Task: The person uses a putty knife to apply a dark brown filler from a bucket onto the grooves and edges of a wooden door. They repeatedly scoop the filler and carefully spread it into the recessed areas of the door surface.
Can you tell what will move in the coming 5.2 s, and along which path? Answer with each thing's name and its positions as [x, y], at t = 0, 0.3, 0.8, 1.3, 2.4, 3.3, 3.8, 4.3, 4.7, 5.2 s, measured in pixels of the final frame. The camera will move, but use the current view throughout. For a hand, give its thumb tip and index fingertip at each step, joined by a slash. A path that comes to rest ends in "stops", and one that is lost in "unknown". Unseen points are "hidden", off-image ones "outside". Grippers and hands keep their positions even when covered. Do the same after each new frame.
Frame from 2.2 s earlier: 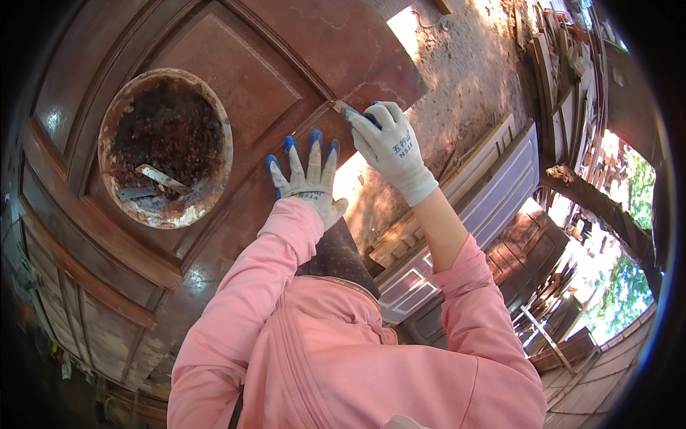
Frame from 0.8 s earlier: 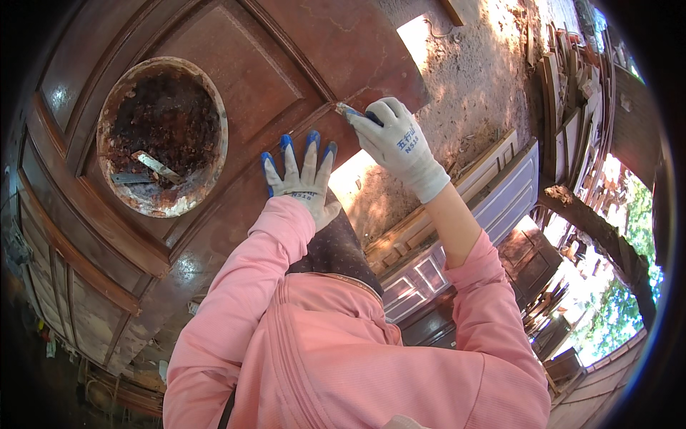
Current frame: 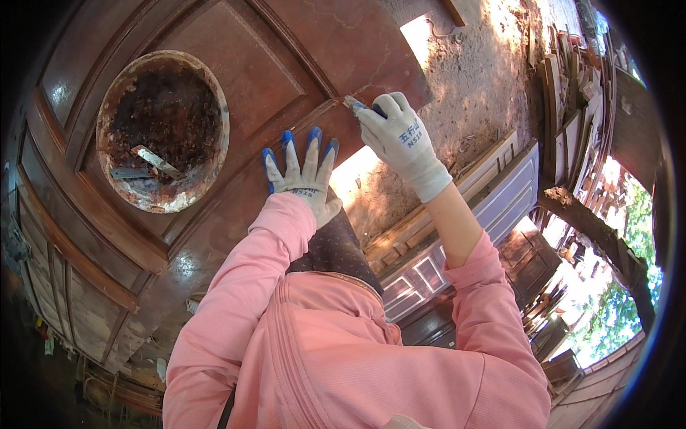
narrow putty knife: [357, 106] [364, 109] [349, 115] [348, 108] [340, 94] [345, 108] [352, 111] [350, 108] [351, 109] [347, 114]
right hand: [363, 125]/[354, 104] [372, 124]/[366, 104] [354, 125]/[351, 108] [351, 130]/[346, 109] [358, 106]/[338, 89] [346, 131]/[344, 107] [355, 130]/[351, 106] [357, 126]/[352, 106] [356, 126]/[354, 104] [347, 129]/[347, 110]

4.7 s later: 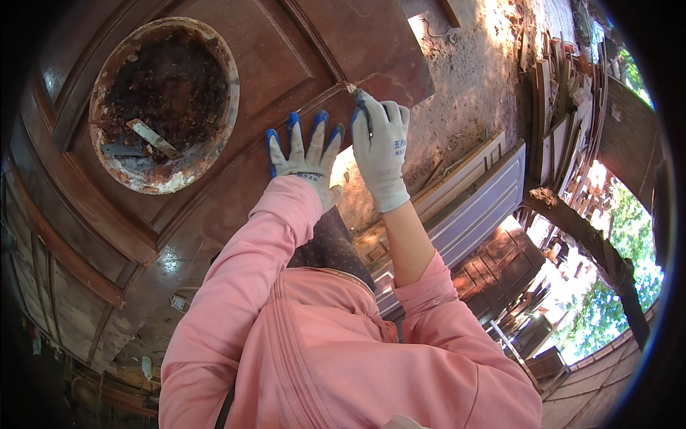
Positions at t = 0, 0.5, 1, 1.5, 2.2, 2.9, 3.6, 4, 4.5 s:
narrow putty knife: [357, 97] [352, 101] [350, 101] [354, 94] [365, 96] [322, 107] [330, 90] [317, 81] [326, 97]
right hand: [361, 113]/[360, 91] [351, 116]/[352, 97] [351, 116]/[351, 97] [355, 108]/[354, 88] [369, 107]/[364, 90] [331, 121]/[323, 101] [334, 99]/[329, 89] [319, 83]/[312, 74] [337, 108]/[328, 92]

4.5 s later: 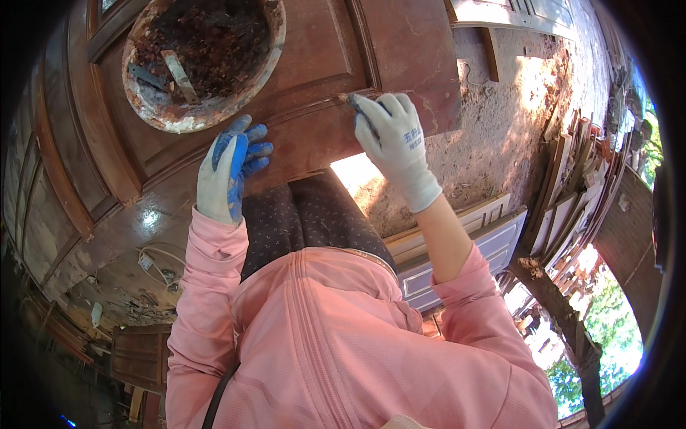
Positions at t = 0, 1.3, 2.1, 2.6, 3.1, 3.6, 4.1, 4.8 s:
bucket of brown filler: [204, 55] [229, 117] [194, 187] [169, 169] [152, 171] [144, 167] [131, 171] [112, 161]
narrow putty knife: [353, 103] [396, 88] [254, 138] [175, 152] [151, 165] [131, 171] [126, 168] [97, 152]
left hand: [233, 136]/[245, 120] [237, 178]/[246, 162] [231, 250]/[222, 239] [193, 214]/[185, 194] [175, 215]/[172, 187] [177, 219]/[160, 186] [163, 216]/[167, 210] [161, 226]/[146, 212]
right hand: [359, 117]/[356, 99] [411, 94]/[395, 81] [264, 139]/[255, 124] [178, 156]/[180, 141] [153, 165]/[153, 154] [129, 175]/[137, 161] [125, 178]/[130, 156] [96, 161]/[105, 140]

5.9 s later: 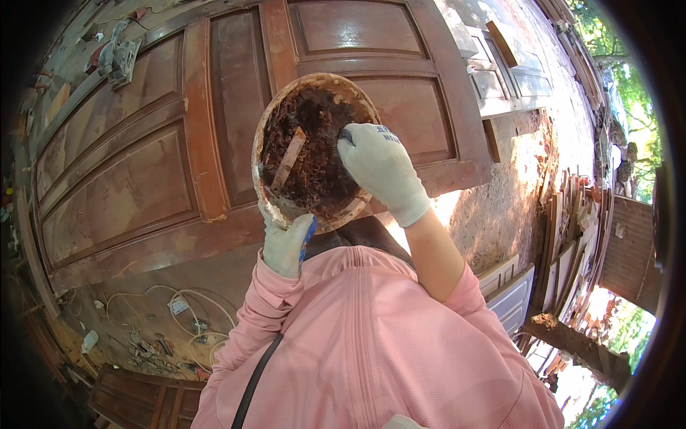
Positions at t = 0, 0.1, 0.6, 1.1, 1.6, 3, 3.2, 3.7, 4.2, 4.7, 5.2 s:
bucket of brown filler: [317, 153] [317, 153] [305, 156] [288, 202] [310, 170] [250, 147] stops
narrow putty knife: [345, 136] [345, 135] [357, 165] [437, 171] [408, 104] [339, 84] [335, 80] [335, 82] [337, 87] [340, 79] [349, 93]
left hand: [307, 216]/[284, 190] [307, 216]/[285, 190] [294, 224]/[299, 218] [285, 252]/[285, 235] [309, 216]/[312, 207] [265, 183]/[258, 167] stops
right hand: [343, 144]/[350, 145] [343, 143]/[347, 139] [375, 155]/[363, 159] [453, 173]/[438, 165] [419, 104]/[403, 99] [342, 94]/[342, 82] [335, 91]/[337, 78] [336, 93]/[337, 82] [338, 99]/[340, 87] [340, 90]/[340, 79] [350, 104]/[351, 94]

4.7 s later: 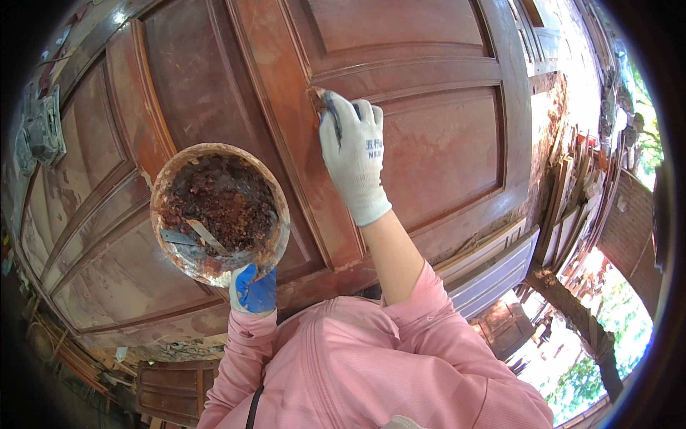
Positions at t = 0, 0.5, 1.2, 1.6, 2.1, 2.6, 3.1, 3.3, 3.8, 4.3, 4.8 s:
narrow putty knife: [325, 101] [342, 120] [327, 126] [335, 124] [328, 125] [325, 122] [327, 121] [333, 122] [328, 121] stops
right hand: [327, 120]/[326, 99] [345, 139]/[346, 121] [328, 145]/[327, 127] [335, 144]/[338, 125] [327, 144]/[329, 124] [325, 144]/[327, 125] [331, 144]/[331, 124] stops

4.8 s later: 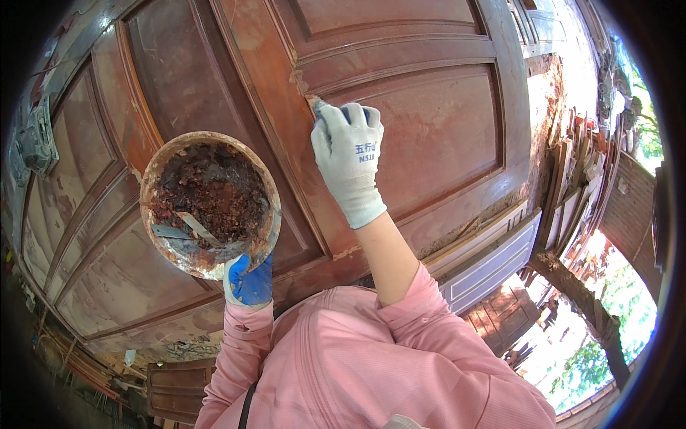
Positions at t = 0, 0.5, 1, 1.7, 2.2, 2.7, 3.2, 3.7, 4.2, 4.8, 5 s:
narrow putty knife: [315, 106] [318, 107] [327, 110] [325, 110] [318, 105] [318, 107] [320, 106] [315, 104] [318, 105] [339, 111] [334, 111]
right hand: [320, 124]/[321, 103] [326, 122]/[324, 104] [331, 126]/[332, 108] [329, 128]/[328, 110] [319, 123]/[321, 104] [317, 131]/[319, 112] [320, 127]/[321, 107] [320, 124]/[320, 106] [325, 121]/[324, 102] [339, 120]/[340, 112] [335, 118]/[336, 113]

